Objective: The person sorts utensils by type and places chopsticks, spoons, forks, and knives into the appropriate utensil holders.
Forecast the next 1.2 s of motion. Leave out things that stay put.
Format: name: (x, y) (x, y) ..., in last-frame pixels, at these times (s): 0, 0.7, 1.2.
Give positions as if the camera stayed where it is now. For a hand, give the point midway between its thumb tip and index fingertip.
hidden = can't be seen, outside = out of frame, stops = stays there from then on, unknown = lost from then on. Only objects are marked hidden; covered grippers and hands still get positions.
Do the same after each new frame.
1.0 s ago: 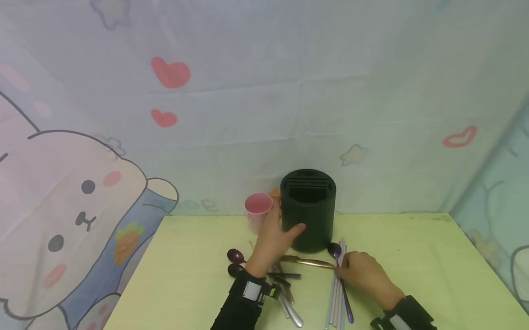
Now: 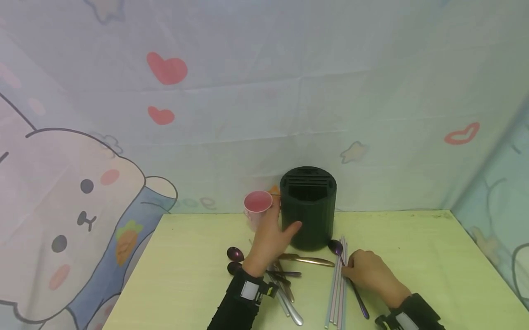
purple long-handled spoon: (350, 278) (348, 269) (340, 237)
right hand: (348, 264) (345, 257) (340, 232)

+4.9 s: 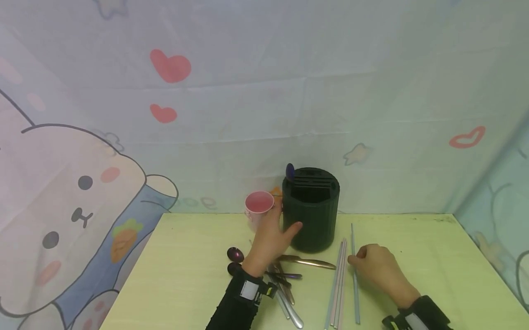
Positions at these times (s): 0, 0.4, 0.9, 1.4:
light blue chopstick: (355, 273) (355, 250) (361, 187) (348, 175)
right hand: (354, 255) (352, 236) (358, 191) (345, 179)

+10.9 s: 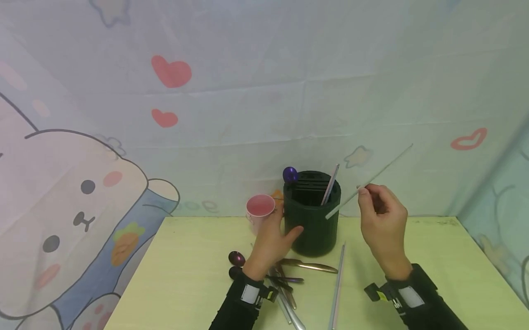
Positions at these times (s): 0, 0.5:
pale green chopstick: (369, 182) (363, 170)
right hand: (359, 190) (354, 178)

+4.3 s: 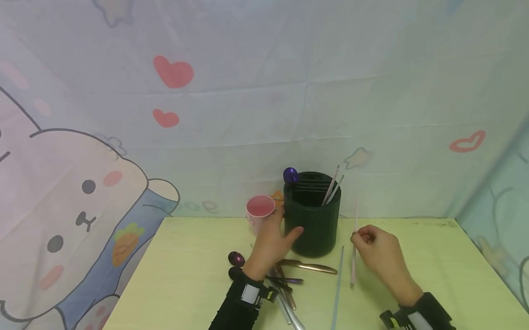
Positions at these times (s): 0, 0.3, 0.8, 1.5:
pink chopstick: (355, 239) (355, 215) (371, 174) hidden
right hand: (355, 230) (359, 208) (361, 181) unknown

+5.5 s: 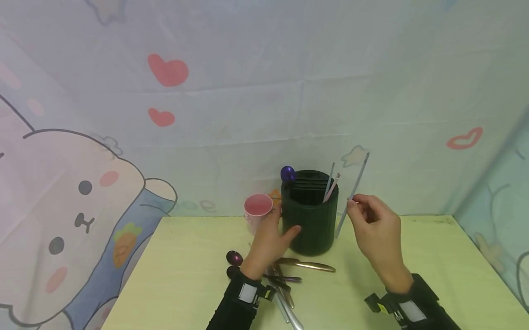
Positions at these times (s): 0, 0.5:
light blue chopstick: (352, 196) (345, 171)
right hand: (350, 200) (340, 179)

